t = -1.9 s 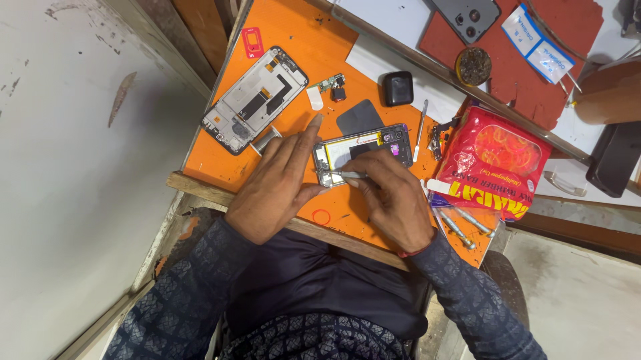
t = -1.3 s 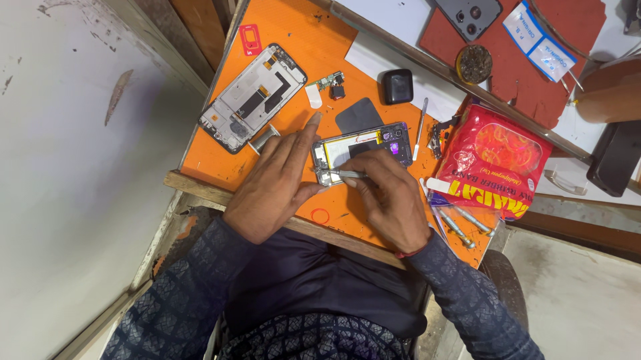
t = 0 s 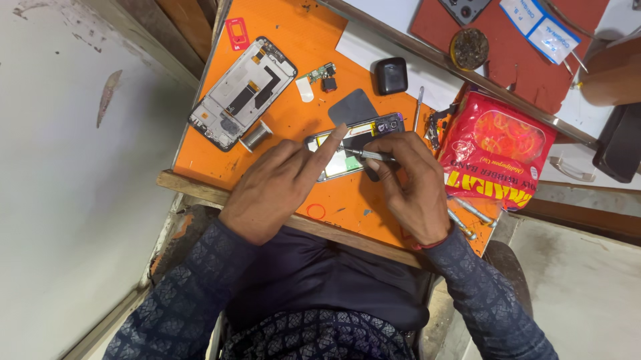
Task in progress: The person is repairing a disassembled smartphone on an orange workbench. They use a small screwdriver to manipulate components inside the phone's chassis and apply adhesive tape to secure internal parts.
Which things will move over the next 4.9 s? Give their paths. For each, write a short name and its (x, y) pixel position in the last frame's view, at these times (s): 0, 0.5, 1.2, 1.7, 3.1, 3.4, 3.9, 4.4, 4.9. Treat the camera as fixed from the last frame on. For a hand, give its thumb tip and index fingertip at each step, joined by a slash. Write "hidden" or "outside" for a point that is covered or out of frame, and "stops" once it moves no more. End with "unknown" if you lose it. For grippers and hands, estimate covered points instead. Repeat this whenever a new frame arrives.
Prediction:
open smartphone chassis with battery: (355, 147) (365, 146) (361, 146) (351, 151) (339, 128) (333, 126) (329, 126) (333, 129) (336, 127)
thin metal repair tool: (371, 155) (365, 162) (356, 164) (341, 174) hidden hidden hidden hidden hidden
left hand: (299, 176)/(338, 127) (309, 172)/(340, 128) (316, 161)/(317, 106) (318, 188)/(321, 120) (302, 168)/(307, 98) (304, 162)/(309, 94) (319, 169)/(316, 97) stops
right hand: (374, 163)/(372, 150) (372, 170)/(371, 154) (367, 174)/(363, 158) (374, 186)/(348, 173) (344, 160)/(321, 141) (343, 159)/(325, 141) (347, 159)/(328, 140) (347, 162)/(334, 141) (351, 159)/(323, 141)

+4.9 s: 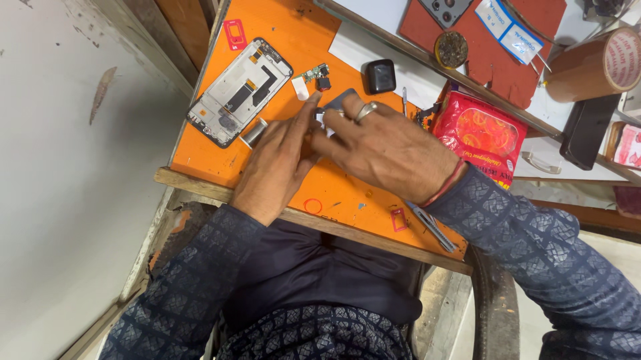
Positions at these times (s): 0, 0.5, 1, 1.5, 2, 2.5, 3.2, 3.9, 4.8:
open smartphone chassis with battery: (330, 122) (332, 126) (339, 131) (361, 133) (365, 131) (363, 131) (363, 132) (354, 132) (358, 130)
thin metal repair tool: hidden hidden hidden (370, 144) (366, 148) (360, 144) (357, 150) (336, 149) hidden
left hand: (315, 162)/(314, 93) (319, 161)/(315, 93) (318, 163)/(315, 94) (313, 156)/(325, 101) (305, 151)/(358, 105) (310, 146)/(339, 107) (330, 141)/(326, 85) (308, 150)/(309, 88) (290, 153)/(307, 88)
right hand: (347, 149)/(321, 132) (350, 146)/(324, 124) (357, 150)/(340, 132) (389, 154)/(378, 140) (387, 163)/(378, 146) (389, 167)/(375, 146) (374, 163)/(368, 147) (357, 157)/(341, 143) (328, 158)/(323, 143)

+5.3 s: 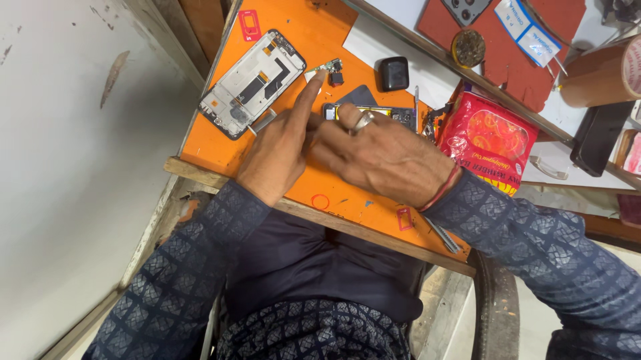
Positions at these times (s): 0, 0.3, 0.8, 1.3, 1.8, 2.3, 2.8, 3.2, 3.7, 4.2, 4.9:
open smartphone chassis with battery: (371, 120) (369, 119) (386, 116) (395, 115) (393, 110) (395, 114) (389, 112) (387, 114) (389, 114) (380, 117) (378, 119)
right hand: (351, 151)/(327, 131) (351, 149)/(343, 131) (349, 145)/(335, 130) (346, 149)/(332, 127) (347, 149)/(331, 131) (350, 149)/(331, 129) (346, 152)/(337, 134) (348, 155)/(333, 138) (346, 155)/(337, 135) (370, 147)/(358, 129) (370, 159)/(360, 141)

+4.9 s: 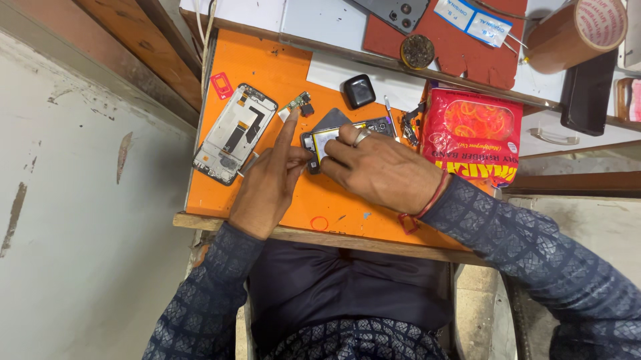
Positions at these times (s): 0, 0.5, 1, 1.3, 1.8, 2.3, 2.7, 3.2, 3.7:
left hand: (301, 169)/(292, 111) (301, 168)/(291, 111) (287, 177)/(291, 114) (295, 172)/(293, 113) (286, 178)/(291, 114) (286, 178)/(290, 117) (307, 176)/(308, 122) (303, 180)/(340, 133) (302, 181)/(329, 139)
right hand: (347, 177)/(334, 163) (337, 173)/(334, 158) (328, 174)/(322, 161) (333, 179)/(314, 162) (335, 182)/(311, 168) (338, 180)/(322, 170) (357, 176)/(335, 159) (392, 175)/(370, 160) (382, 178)/(364, 165)

